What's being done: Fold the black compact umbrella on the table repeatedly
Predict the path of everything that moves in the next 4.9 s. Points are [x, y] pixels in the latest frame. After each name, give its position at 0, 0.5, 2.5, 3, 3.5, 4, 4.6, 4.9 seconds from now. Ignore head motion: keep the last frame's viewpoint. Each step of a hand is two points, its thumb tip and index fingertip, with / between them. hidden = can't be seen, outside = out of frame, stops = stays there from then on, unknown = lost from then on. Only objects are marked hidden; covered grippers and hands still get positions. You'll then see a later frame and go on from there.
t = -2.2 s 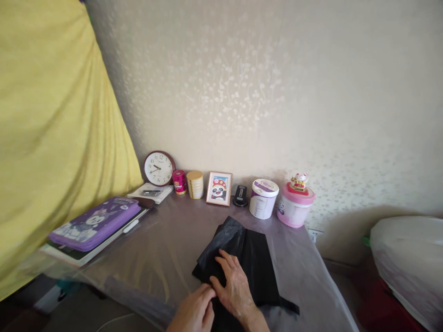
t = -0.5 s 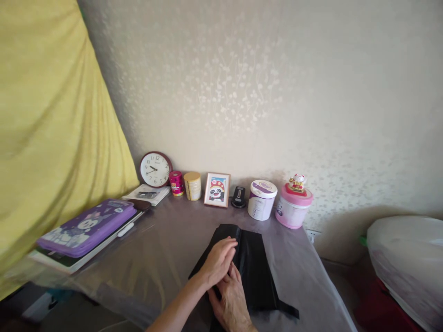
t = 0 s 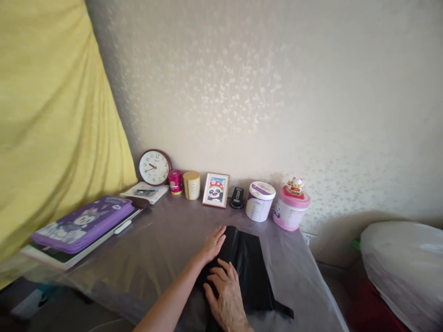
left hand: [224, 236]/[226, 227] [235, 258]/[241, 253] unknown
right hand: [208, 285]/[204, 282] [209, 285]/[206, 268] [214, 265]/[218, 246] [206, 277]/[205, 263] [205, 283]/[200, 270] [207, 285]/[200, 269] [206, 287]/[199, 277] [206, 285]/[199, 281]

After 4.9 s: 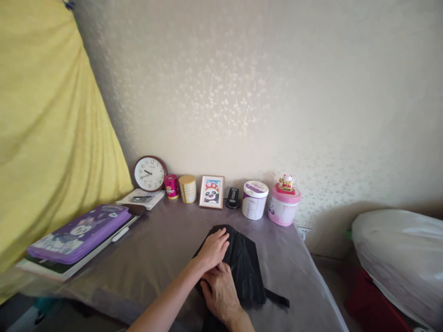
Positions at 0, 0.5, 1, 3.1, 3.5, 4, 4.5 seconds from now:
left hand: [226, 242]/[229, 235] [229, 264]/[231, 249] [222, 277]/[222, 258] unknown
right hand: [204, 281]/[197, 278] [199, 315]/[190, 315] [261, 272]/[263, 263] [203, 273]/[203, 257] [202, 279]/[200, 260] [202, 282]/[199, 263] [202, 283]/[199, 272]

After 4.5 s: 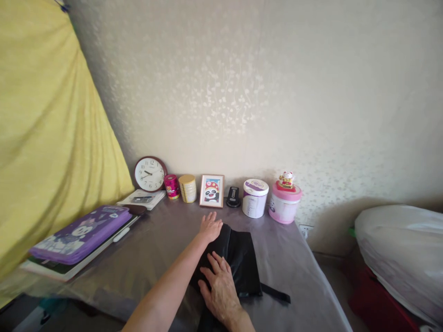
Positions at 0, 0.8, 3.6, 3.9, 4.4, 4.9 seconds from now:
black compact umbrella: [226, 263] [226, 266] [239, 266] [240, 267] stops
left hand: [225, 226]/[225, 219] [229, 259]/[225, 243] [223, 301]/[218, 259] [223, 311]/[216, 267] [225, 313]/[218, 270] [223, 315]/[219, 271]
right hand: [202, 283]/[199, 272] [195, 311]/[192, 303] [256, 256]/[254, 255] [259, 249]/[255, 251] [238, 283]/[255, 257] [233, 267]/[236, 248]

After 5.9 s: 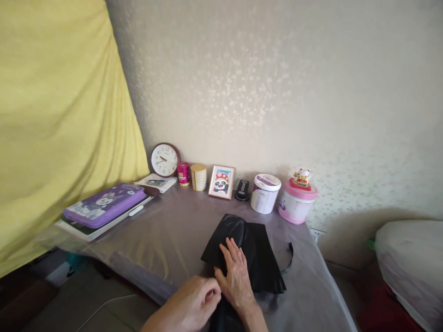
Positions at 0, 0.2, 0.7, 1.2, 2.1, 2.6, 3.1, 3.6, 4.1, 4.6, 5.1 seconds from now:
left hand: [220, 292]/[222, 294] [228, 259]/[236, 259] [243, 247]/[248, 244] [232, 223]/[233, 216] [232, 267]/[236, 250] [230, 269]/[235, 251] [229, 269]/[233, 249] [226, 267]/[232, 253] [223, 262]/[230, 254] [206, 239]/[218, 241] [229, 220]/[228, 219]
right hand: [222, 267]/[220, 245] [220, 266]/[217, 247] [218, 274]/[210, 264] [218, 278]/[207, 272] [268, 274]/[274, 259] [262, 274]/[271, 262] [250, 268]/[250, 268] [237, 255]/[230, 242] [220, 260]/[226, 241] [214, 274]/[215, 252] [216, 273]/[207, 265]

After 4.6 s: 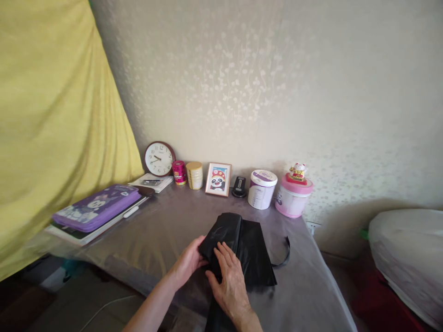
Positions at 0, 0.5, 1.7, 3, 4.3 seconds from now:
left hand: [203, 238]/[215, 239] [226, 217]/[225, 216] [233, 228]/[239, 224] [230, 260]/[233, 242] [224, 267]/[226, 247]
right hand: [212, 272]/[213, 250] [215, 271]/[205, 263] [214, 271]/[205, 265] [267, 263]/[271, 251] [238, 260]/[233, 251]

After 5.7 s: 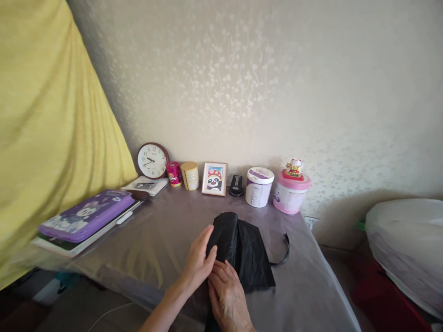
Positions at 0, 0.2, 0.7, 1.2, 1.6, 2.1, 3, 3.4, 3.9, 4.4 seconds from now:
left hand: [215, 246]/[215, 227] [243, 254]/[250, 250] [224, 222]/[227, 215] [232, 243]/[243, 244] [230, 257]/[235, 246] [230, 270]/[232, 249] [229, 269]/[231, 247] [224, 263]/[226, 243] [213, 268]/[218, 276] [202, 270]/[206, 241]
right hand: [214, 283]/[201, 271] [215, 282]/[205, 271] [215, 281]/[202, 271] [214, 283]/[200, 277] [235, 271]/[227, 271] [267, 254]/[268, 248] [243, 258]/[245, 249] [226, 257]/[227, 245] [221, 267]/[217, 257] [214, 276]/[206, 267]

